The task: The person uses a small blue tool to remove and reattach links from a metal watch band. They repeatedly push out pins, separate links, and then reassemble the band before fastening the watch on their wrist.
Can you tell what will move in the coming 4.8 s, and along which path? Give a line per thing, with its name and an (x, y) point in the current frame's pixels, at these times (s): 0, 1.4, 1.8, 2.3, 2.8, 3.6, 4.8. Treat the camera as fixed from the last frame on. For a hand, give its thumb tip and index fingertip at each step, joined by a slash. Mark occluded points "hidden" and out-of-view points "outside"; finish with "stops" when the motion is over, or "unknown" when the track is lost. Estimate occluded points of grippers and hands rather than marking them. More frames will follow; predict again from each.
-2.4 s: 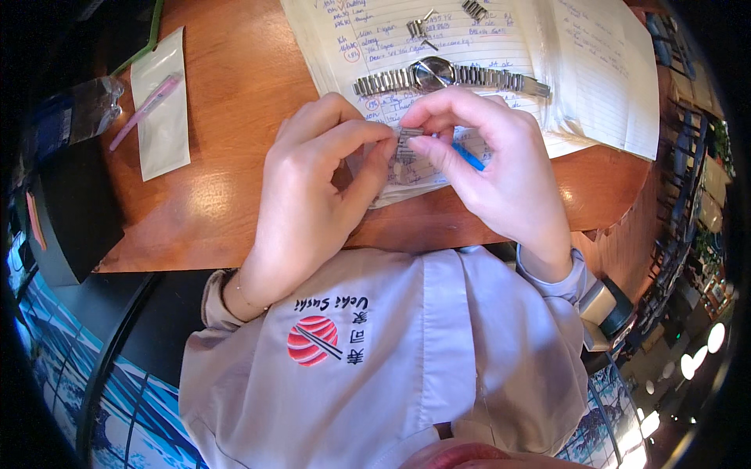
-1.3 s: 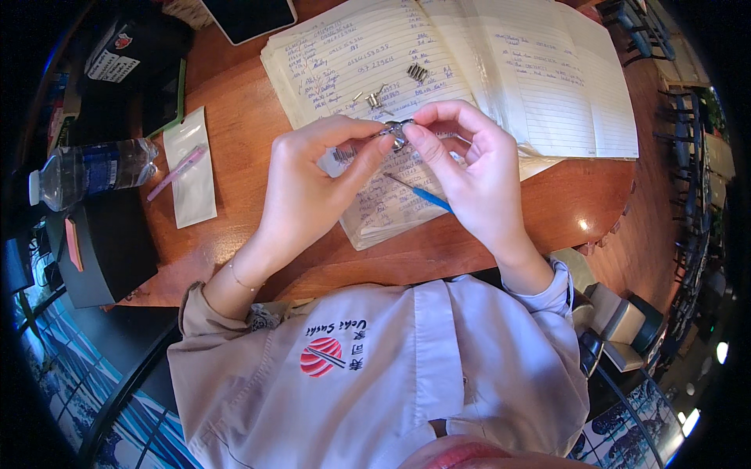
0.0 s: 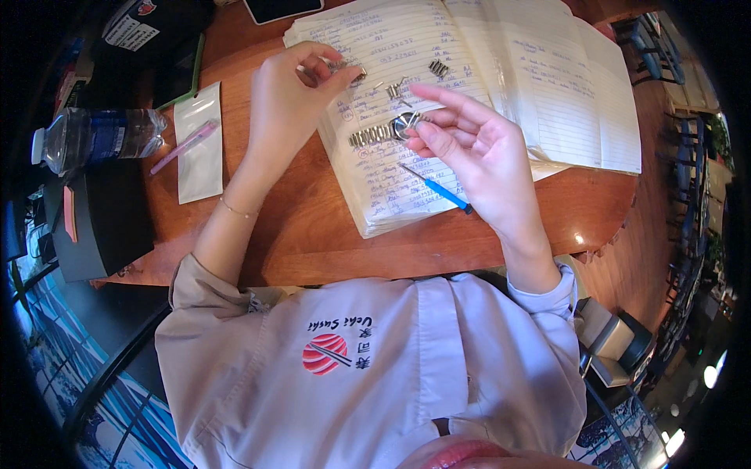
silver metal wristwatch: (406, 125) (383, 142) (369, 146) (398, 150) (403, 144) (412, 146) (415, 148)
left hand: (350, 71)/(341, 69) (341, 148)/(341, 148) (341, 148)/(343, 149) (348, 150)/(345, 149) (350, 144)/(347, 141) (351, 149)/(353, 151) (359, 147)/(365, 150)
right hand: (424, 124)/(413, 110) (378, 152)/(376, 133) (380, 152)/(373, 137) (378, 151)/(375, 135) (381, 150)/(380, 134) (390, 156)/(383, 138) (387, 157)/(379, 137)

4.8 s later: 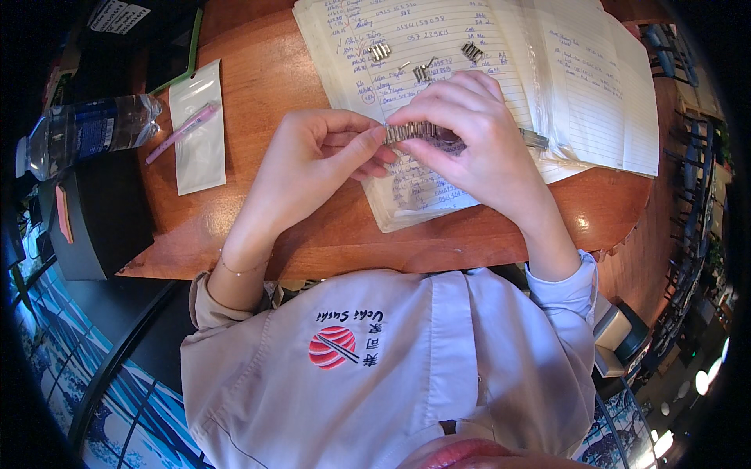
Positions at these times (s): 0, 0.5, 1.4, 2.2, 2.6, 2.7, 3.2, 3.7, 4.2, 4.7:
silver metal wristwatch: (441, 136) (438, 131) (434, 127) (433, 116) (412, 101) (412, 91) (435, 84) (445, 94) stops
left hand: (381, 133)/(386, 136) (382, 137)/(386, 137) (372, 130)/(372, 131) (369, 123)/(364, 120) (389, 101)/(379, 98) (394, 91)/(386, 85) (412, 74)/(418, 58) (420, 86)/(429, 71) (411, 93)/(415, 71) (417, 95)/(426, 69)
right hand: (411, 145)/(403, 123) (411, 145)/(404, 119) (521, 102)/(511, 86) (507, 145)/(524, 133) (468, 138)/(468, 111) (460, 126)/(461, 100) (468, 70)/(447, 61) (479, 76)/(454, 66) (470, 89)/(457, 73) (461, 118)/(460, 82)

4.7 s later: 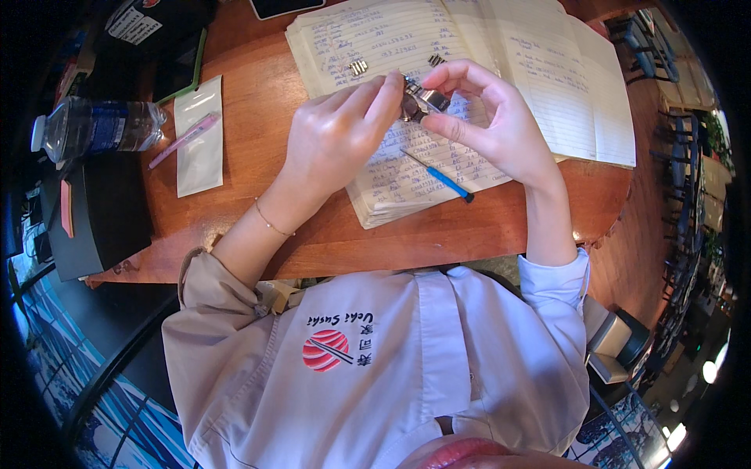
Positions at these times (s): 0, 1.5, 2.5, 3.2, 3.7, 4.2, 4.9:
silver metal wristwatch: (414, 103) (401, 132) (399, 154) (399, 167) (401, 162) (399, 163) (404, 169)
left hand: (391, 102)/(396, 78) (376, 132)/(382, 110) (382, 184)/(372, 159) (386, 191)/(382, 173) stops
right hand: (428, 116)/(426, 87) (471, 155)/(462, 130) (474, 151)/(455, 135) (466, 148)/(454, 123) stops

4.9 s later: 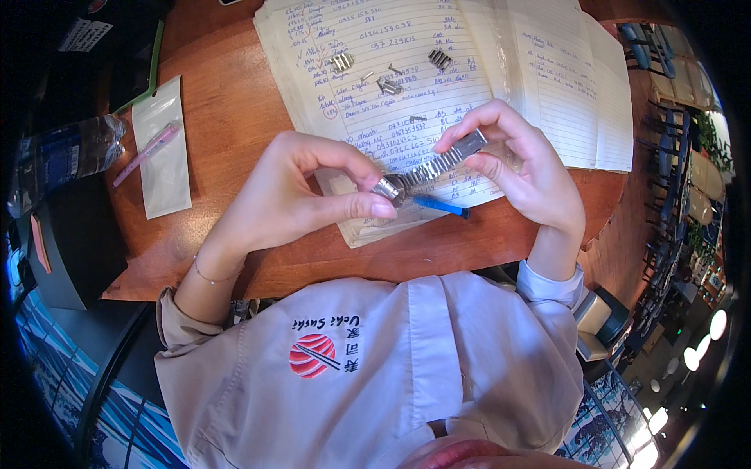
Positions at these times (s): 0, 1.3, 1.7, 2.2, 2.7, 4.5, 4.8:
silver metal wristwatch: (395, 186) (385, 171) (382, 171) (375, 174) (365, 166) (374, 172) (364, 166)
left hand: (378, 215)/(373, 196) (374, 202)/(363, 182) (373, 200)/(363, 181) (356, 197)/(352, 179) (338, 186)/(335, 170) (361, 183)/(356, 172) (345, 176)/(342, 161)
right hand: (466, 160)/(457, 137) (468, 160)/(465, 134) (486, 150)/(485, 127) (513, 137)/(507, 105) (492, 108)/(490, 90) (492, 99)/(494, 83) (486, 97)/(485, 80)

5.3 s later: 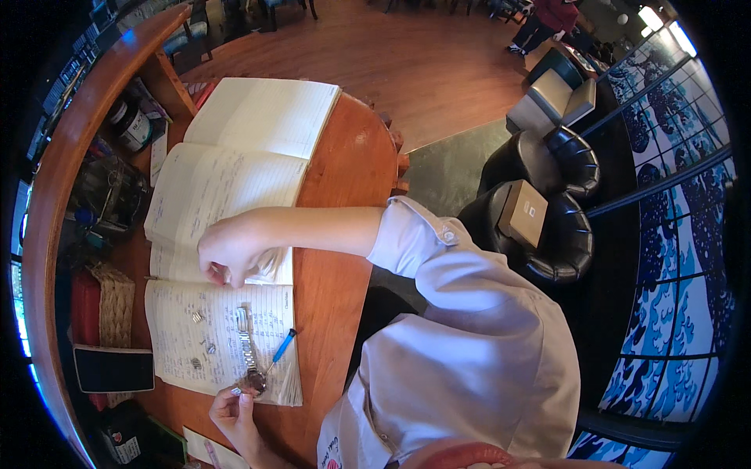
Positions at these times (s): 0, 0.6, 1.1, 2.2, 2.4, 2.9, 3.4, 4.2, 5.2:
silver watch band link segment: (210, 348) (210, 348) (210, 348) (210, 348) (210, 348) (210, 348) (211, 347) (232, 366) (248, 376)
small single watch link: hidden hidden hidden hidden hidden hidden hidden (233, 364) (218, 345)
left hand: (248, 393)/(242, 391) (256, 391)/(251, 388) (260, 386)/(256, 383) (259, 385)/(256, 383) (262, 387)/(257, 384) (259, 386)/(256, 383) (261, 384)/(254, 379) (260, 381)/(253, 375) (257, 384)/(238, 377)
right hand: (239, 286)/(226, 282) (241, 275)/(224, 272) (234, 272)/(223, 269) (226, 271)/(223, 265) (231, 271)/(223, 268) (232, 273)/(219, 269) (218, 342)/(210, 330) (234, 359)/(231, 363) (247, 370)/(253, 364)

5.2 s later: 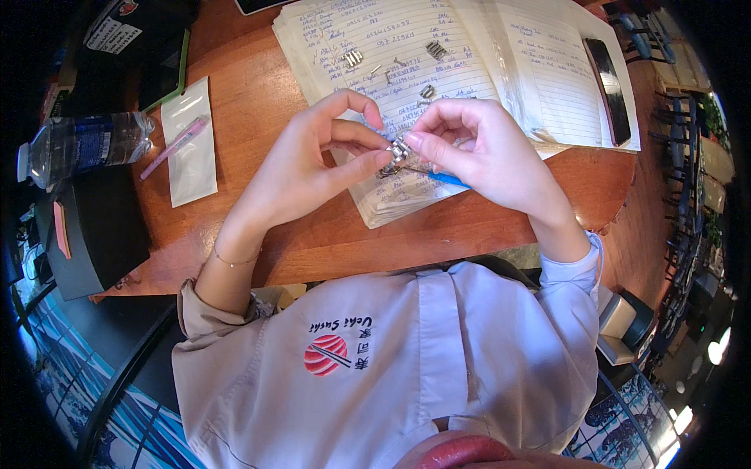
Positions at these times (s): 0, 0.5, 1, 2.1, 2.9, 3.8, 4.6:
silver watch band link segment: (400, 147) (399, 147) (403, 133) (421, 178) (461, 64) (453, 69) (456, 77)
left hand: (384, 160)/(373, 127) (385, 154)/(361, 135) (383, 151)/(357, 135) (387, 164)/(370, 138) (377, 165)/(377, 145) (380, 164)/(378, 146) (380, 166)/(387, 132)
right hand: (411, 143)/(410, 146) (407, 142)/(413, 149) (416, 134)/(424, 133) (440, 198)/(444, 187) (466, 71)/(474, 68) (457, 78)/(464, 65) (457, 84)/(457, 82)

